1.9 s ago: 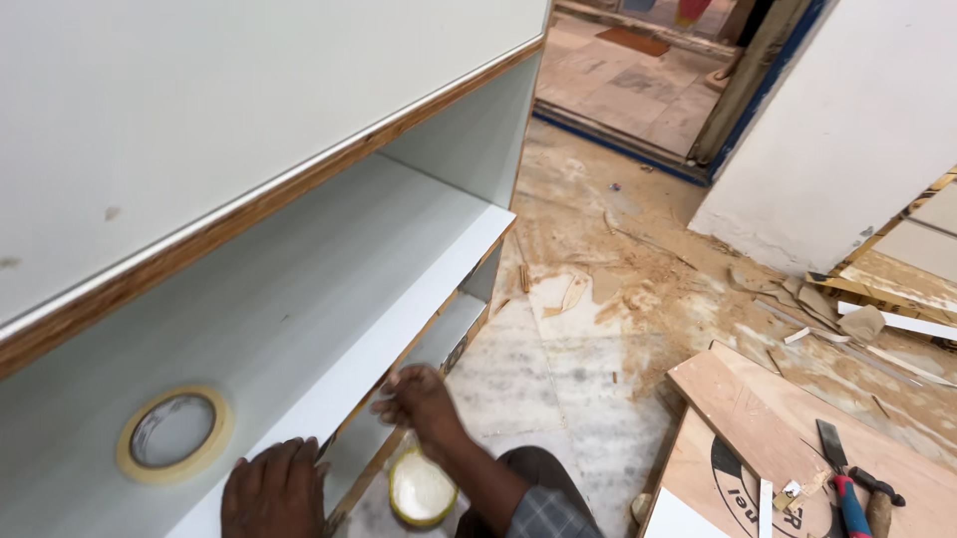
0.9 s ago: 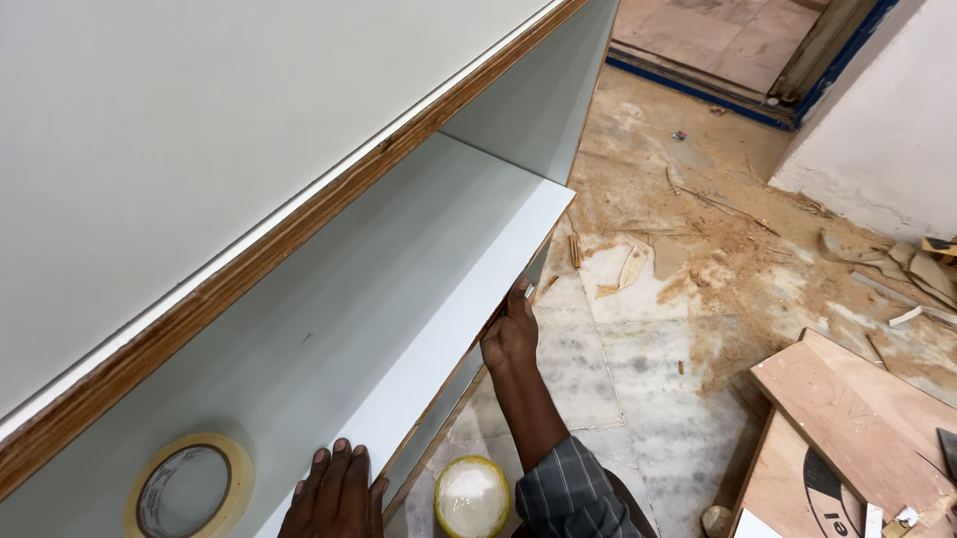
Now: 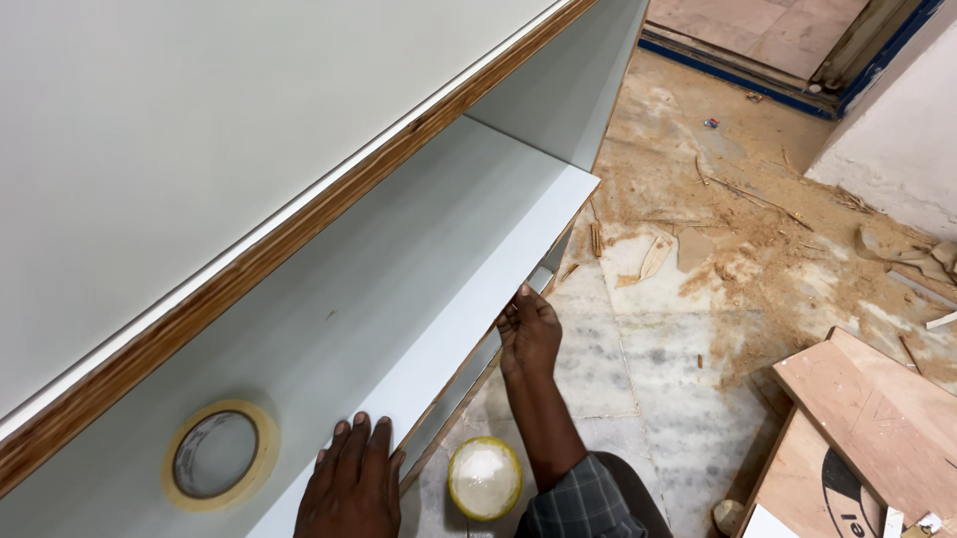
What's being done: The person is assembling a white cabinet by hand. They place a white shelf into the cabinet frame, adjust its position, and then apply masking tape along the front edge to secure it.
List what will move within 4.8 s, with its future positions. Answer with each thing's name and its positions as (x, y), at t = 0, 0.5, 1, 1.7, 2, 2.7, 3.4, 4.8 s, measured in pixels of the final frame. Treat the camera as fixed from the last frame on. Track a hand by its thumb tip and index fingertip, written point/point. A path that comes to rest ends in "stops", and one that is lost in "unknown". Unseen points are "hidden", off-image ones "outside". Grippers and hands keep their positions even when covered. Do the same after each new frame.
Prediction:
left hand: (399, 458)/(382, 419) (399, 451)/(383, 428) (400, 455)/(384, 429) (486, 317)/(483, 290) (484, 312)/(484, 287) (485, 320)/(480, 294) stops
right hand: (525, 285)/(518, 290) (516, 286)/(516, 289) (516, 285)/(516, 289) (506, 326)/(525, 277) (512, 317)/(531, 266) (560, 245)/(583, 190) (571, 191)/(568, 194) (548, 259)/(568, 204)

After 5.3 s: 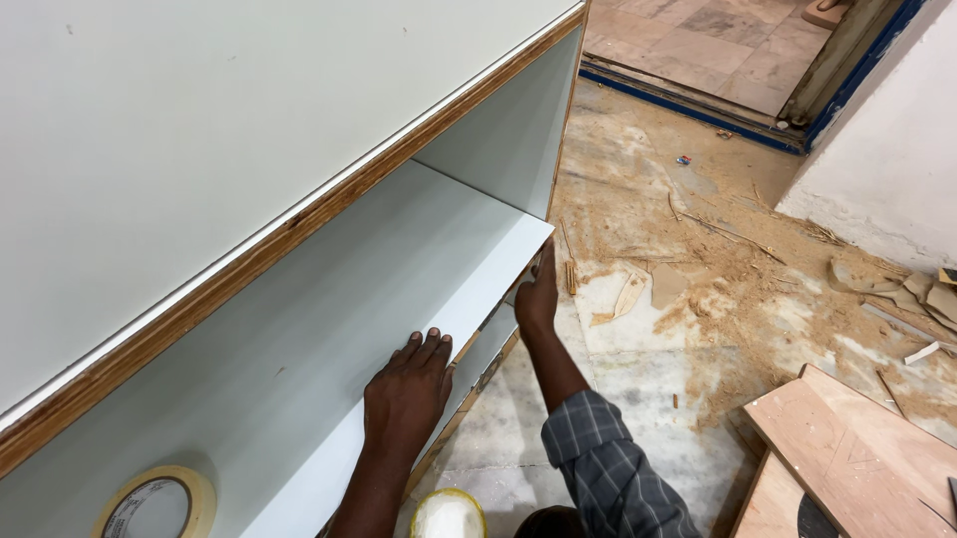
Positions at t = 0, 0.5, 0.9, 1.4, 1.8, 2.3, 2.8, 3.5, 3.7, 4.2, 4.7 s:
right hand: (531, 291)/(553, 238) (523, 294)/(544, 244) (512, 287)/(541, 246) (532, 258)/(565, 226) (528, 259)/(562, 230) (517, 344)/(535, 306) (550, 243)/(572, 225) (482, 348)/(503, 312) (505, 352)/(503, 340) (523, 295)/(492, 290) (525, 296)/(496, 292)

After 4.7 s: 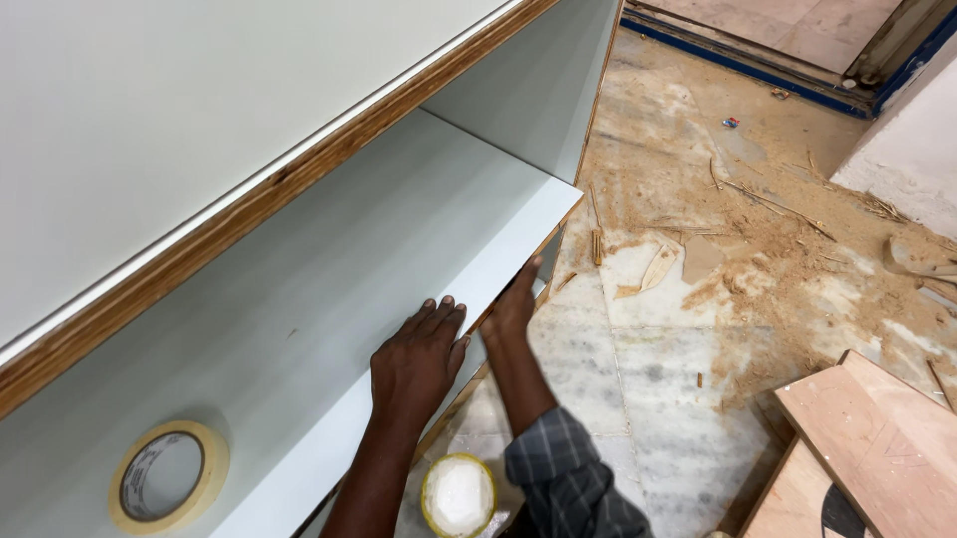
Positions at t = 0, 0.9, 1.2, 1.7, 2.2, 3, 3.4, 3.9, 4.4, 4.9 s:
white laminate shelf panel: (271, 360) (272, 355) (268, 362) (259, 370) (232, 391) (221, 408) (190, 429) (158, 462) (173, 468) (160, 483)
left hand: (462, 339)/(458, 310) (462, 340)/(460, 310) (462, 340)/(458, 310) (464, 345)/(455, 312) (414, 418)/(405, 372) (401, 443)/(391, 400) (342, 517)/(322, 469) outside outside (336, 534)/(339, 510)
right hand: (541, 260)/(509, 255) (578, 215)/(549, 215) (597, 185)/(565, 186) (539, 264)/(510, 258) (499, 321)/(472, 311) (459, 373)/(424, 367) (403, 435)/(360, 437) outside outside (331, 524)/(315, 516)

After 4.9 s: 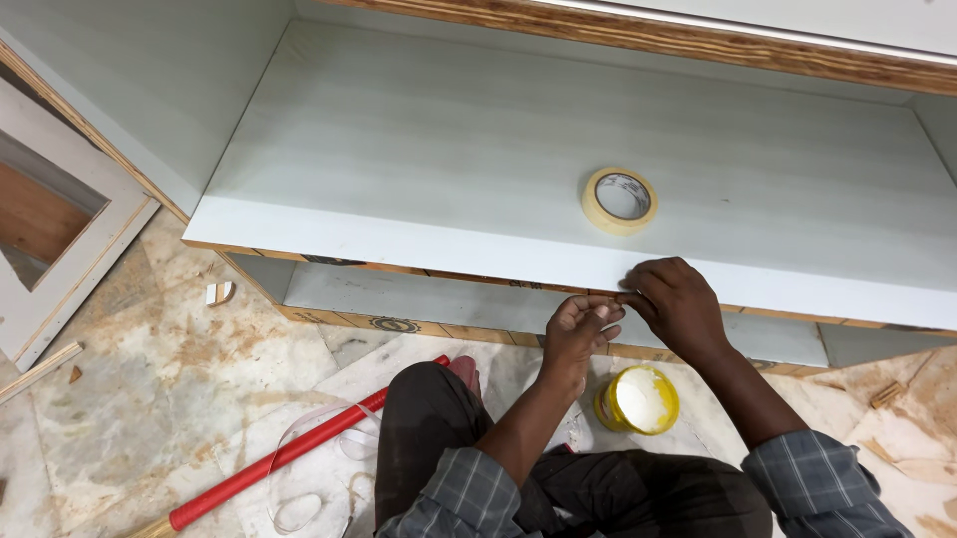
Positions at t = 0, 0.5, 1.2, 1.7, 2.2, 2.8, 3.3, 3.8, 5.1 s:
white laminate shelf panel: (598, 176) (585, 166) (547, 159) (469, 161) (395, 170) (333, 163) (314, 159) (315, 156) (306, 186)
left hand: (604, 307)/(606, 301) (571, 293)/(567, 288) (487, 282)/(485, 281) (367, 267)/(371, 271) (250, 265)/(246, 269) (251, 263)/(233, 257) (255, 264)/(237, 257) (254, 263)/(234, 257) (242, 274)/(291, 252)
right hand: (626, 296)/(629, 281) (625, 298)/(629, 286) (514, 284)/(516, 277) (402, 268)/(402, 262) (281, 265)/(280, 260) (247, 262)/(241, 257) (249, 259)/(243, 251) (250, 257)/(236, 249) (290, 280)/(278, 258)

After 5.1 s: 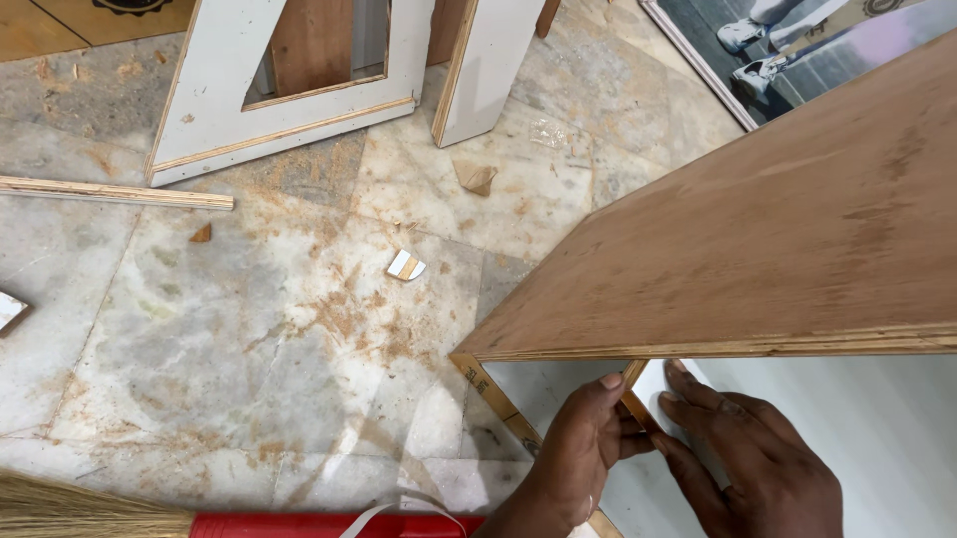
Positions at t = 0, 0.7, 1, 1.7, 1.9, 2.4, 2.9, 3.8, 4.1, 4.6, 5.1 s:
white laminate shelf panel: (890, 448) (928, 454) (940, 457) outside outside outside outside outside outside outside outside
left hand: (607, 376)/(656, 379) (586, 337)/(621, 315) (575, 327)/(611, 310) (557, 302)/(607, 293) (575, 332)/(601, 301) outside outside outside outside outside outside
right hand: (662, 443)/(672, 407) (625, 412)/(645, 358) (618, 397)/(638, 337) (632, 405)/(674, 340) (682, 452)/(726, 400) outside outside outside outside outside outside

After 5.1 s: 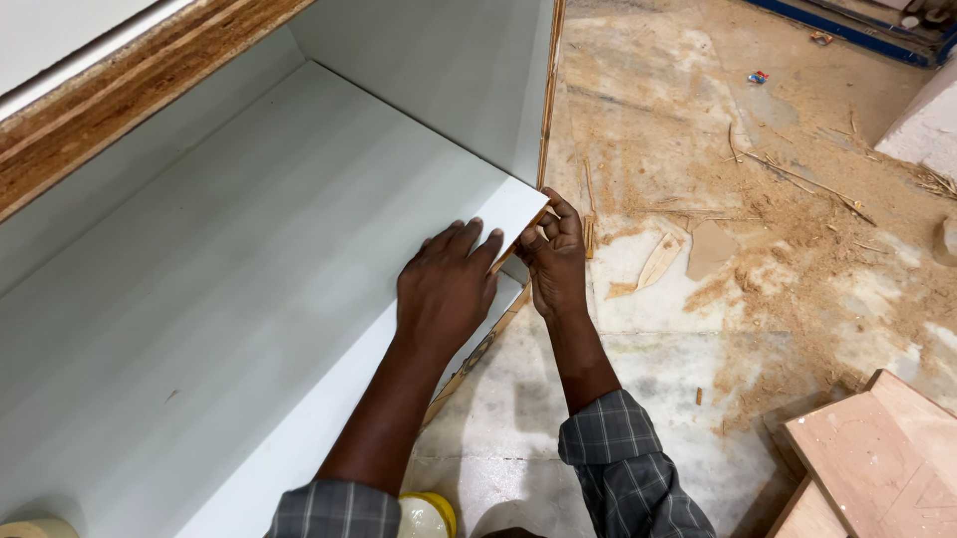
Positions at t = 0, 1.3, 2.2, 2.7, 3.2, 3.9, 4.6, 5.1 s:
white laminate shelf panel: (209, 332) (204, 316) (198, 319) (198, 319) (196, 320) (167, 354) (64, 487) outside
left hand: (494, 277)/(498, 233) (511, 253)/(513, 211) (508, 254)/(510, 213) (507, 254)/(509, 211) (507, 253)/(508, 212) (505, 252)/(494, 215) (371, 438)/(352, 398) outside
right hand: (522, 228)/(544, 190) (535, 219)/(547, 198) (551, 201)/(548, 198) (548, 207)/(549, 204) (547, 207)/(549, 201) (524, 238)/(511, 242) (394, 404)/(383, 416) outside

